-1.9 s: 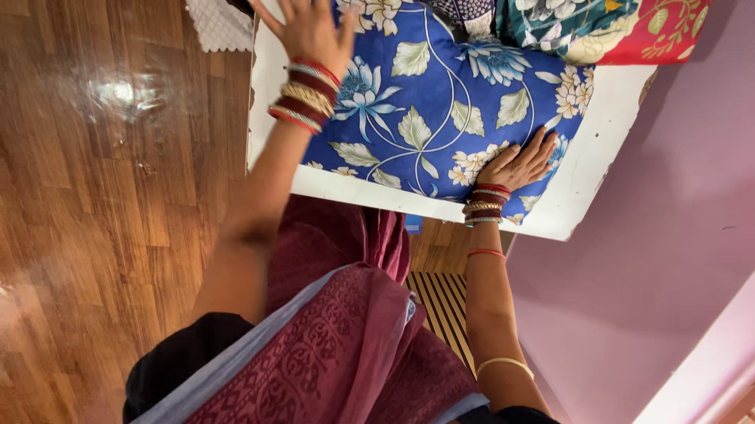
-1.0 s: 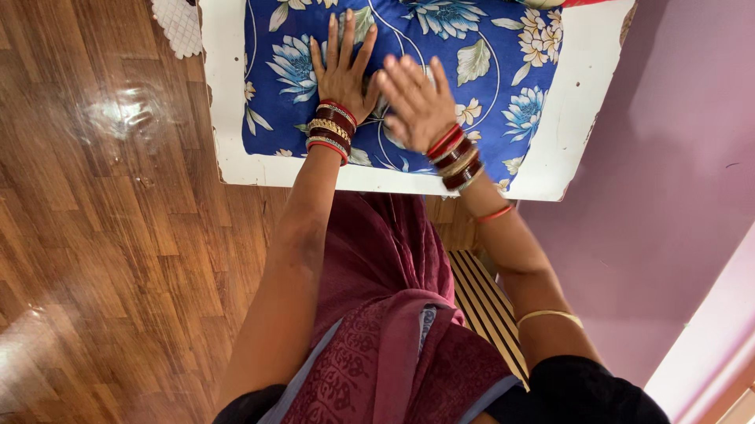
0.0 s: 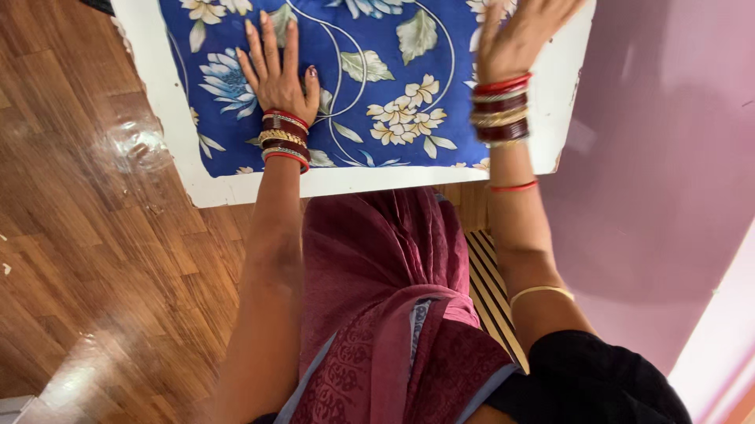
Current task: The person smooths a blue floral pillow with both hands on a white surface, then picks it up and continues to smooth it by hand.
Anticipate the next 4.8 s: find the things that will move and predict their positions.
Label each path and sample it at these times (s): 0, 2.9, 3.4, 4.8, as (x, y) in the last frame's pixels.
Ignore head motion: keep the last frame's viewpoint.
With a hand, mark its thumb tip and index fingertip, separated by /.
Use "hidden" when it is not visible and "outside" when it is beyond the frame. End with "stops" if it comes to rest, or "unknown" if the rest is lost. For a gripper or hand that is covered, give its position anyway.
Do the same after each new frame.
left hand: (308, 65)/(291, 21) (466, 134)/(482, 64) (370, 18)/outside (414, 98)/(365, 49)

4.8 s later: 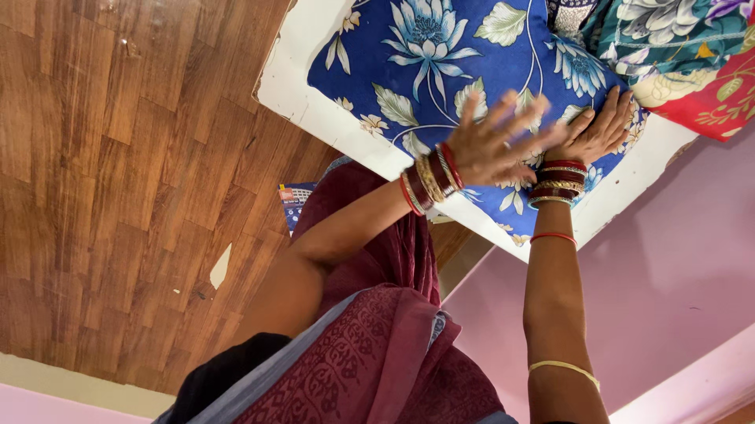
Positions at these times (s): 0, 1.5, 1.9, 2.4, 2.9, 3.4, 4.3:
left hand: (534, 177)/(553, 126) (494, 21)/outside outside outside (471, 68)/(481, 15) (473, 63)/(486, 12) (473, 64)/(480, 15)
right hand: (597, 108)/(618, 87) (594, 109)/(620, 89) (593, 108)/(619, 89) (591, 109)/(615, 89) (590, 113)/(616, 97) (526, 93)/(548, 52) (520, 151)/(565, 113)

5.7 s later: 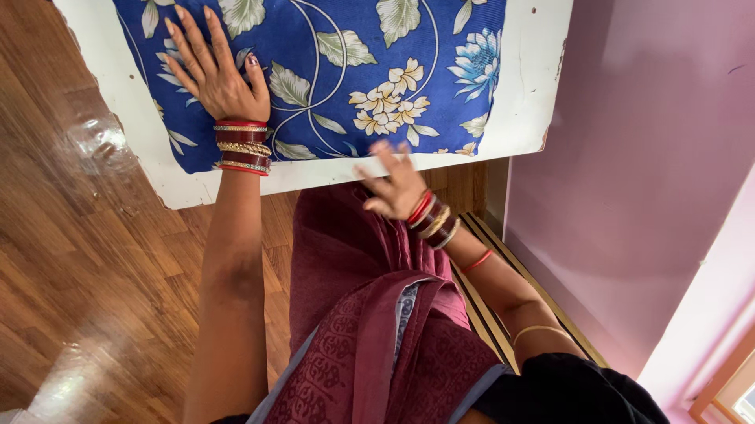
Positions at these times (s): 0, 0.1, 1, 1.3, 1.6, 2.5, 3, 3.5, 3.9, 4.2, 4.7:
left hand: (247, 50)/(206, 14) (248, 53)/(207, 17) (237, 47)/(210, 27) (230, 44)/(199, 24) (228, 43)/(197, 22) (152, 99)/(99, 105) (215, 92)/(163, 72) (277, 49)/outside (84, 8)/(41, 4) outside outside
right hand: (363, 207)/(356, 166) (419, 143)/(441, 85) (281, 130)/(279, 84) (308, 189)/(297, 168) (361, 5)/outside (363, 8)/outside outside outside outside outside outside

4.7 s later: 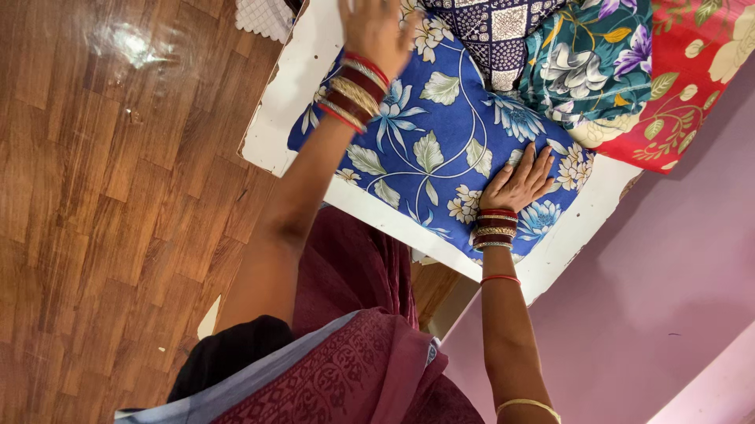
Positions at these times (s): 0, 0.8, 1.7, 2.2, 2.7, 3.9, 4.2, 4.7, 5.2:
blue floral pillow: (441, 139) (441, 139) (441, 139) (441, 139) (441, 139) (440, 176) (400, 244) (438, 162) (436, 155)
left hand: (416, 14)/outside (458, 85)/(445, 30) (389, 88)/(378, 46) (380, 88)/(376, 51) (366, 94)/(358, 60) (370, 112)/(353, 64) (328, 187)/(317, 116) (304, 93)/(301, 57) (366, 166)/(373, 100)
right hand: (512, 161)/(534, 142) (514, 154)/(537, 135) (529, 136)/(556, 114) (342, 226)/(342, 203) (411, 173)/(440, 150) (426, 174)/(470, 145) (404, 251)/(422, 229) (423, 193)/(417, 191) (382, 181)/(397, 166)

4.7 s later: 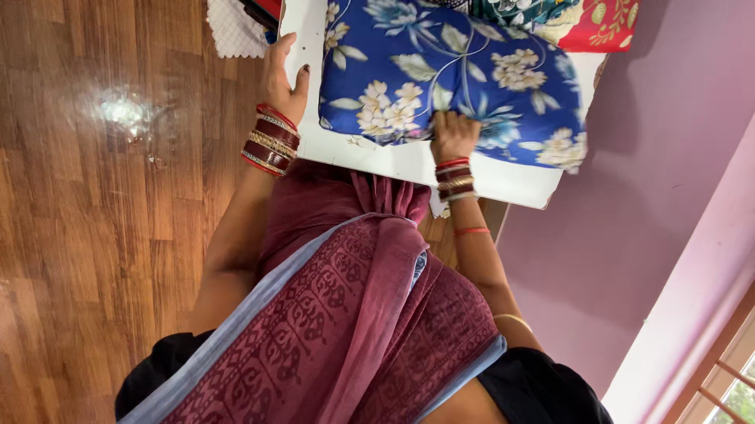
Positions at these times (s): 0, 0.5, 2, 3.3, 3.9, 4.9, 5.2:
left hand: (309, 69)/(296, 35) (383, 123)/(367, 59) (386, 140)/(378, 69) (492, 132)/(494, 75) outside (423, 118)/(416, 69) (317, 125)/(285, 92)
right hand: (445, 124)/(438, 123) (403, 129)/(411, 110) (487, 109)/(519, 84) (492, 89)/(516, 73) (515, 81)/(537, 66) (508, 78)/(527, 63) (502, 81)/(522, 66)

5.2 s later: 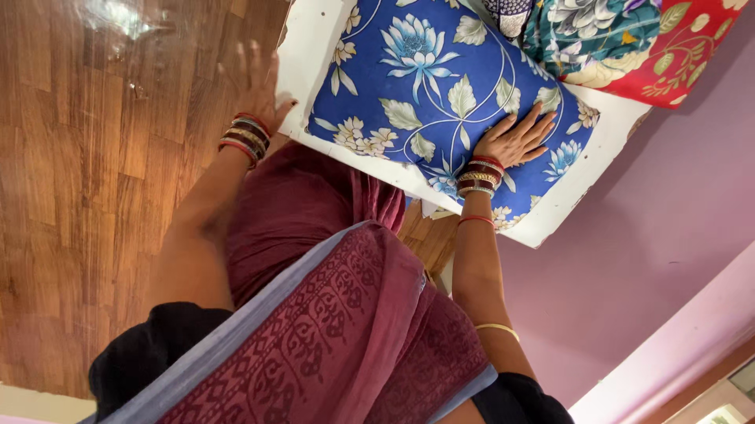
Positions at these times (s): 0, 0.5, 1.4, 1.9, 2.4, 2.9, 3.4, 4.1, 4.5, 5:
left hand: (307, 98)/(281, 51) (431, 66)/(435, 10) (417, 67)/(430, 19) (411, 70)/(428, 24) (411, 67)/(426, 20) (415, 61)/(426, 16) (409, 58)/(426, 15) (402, 54)/(422, 18) (404, 56)/(419, 16) (522, 169)/(563, 138)
right hand: (517, 113)/(543, 104) (526, 113)/(552, 103) (578, 95)/(599, 93) (573, 149)/(593, 150) (541, 202)/(560, 200) (445, 172)/(474, 153) (455, 112)/(490, 99) (373, 111)/(409, 88) (518, 109)/(548, 95) (516, 116)/(540, 98)

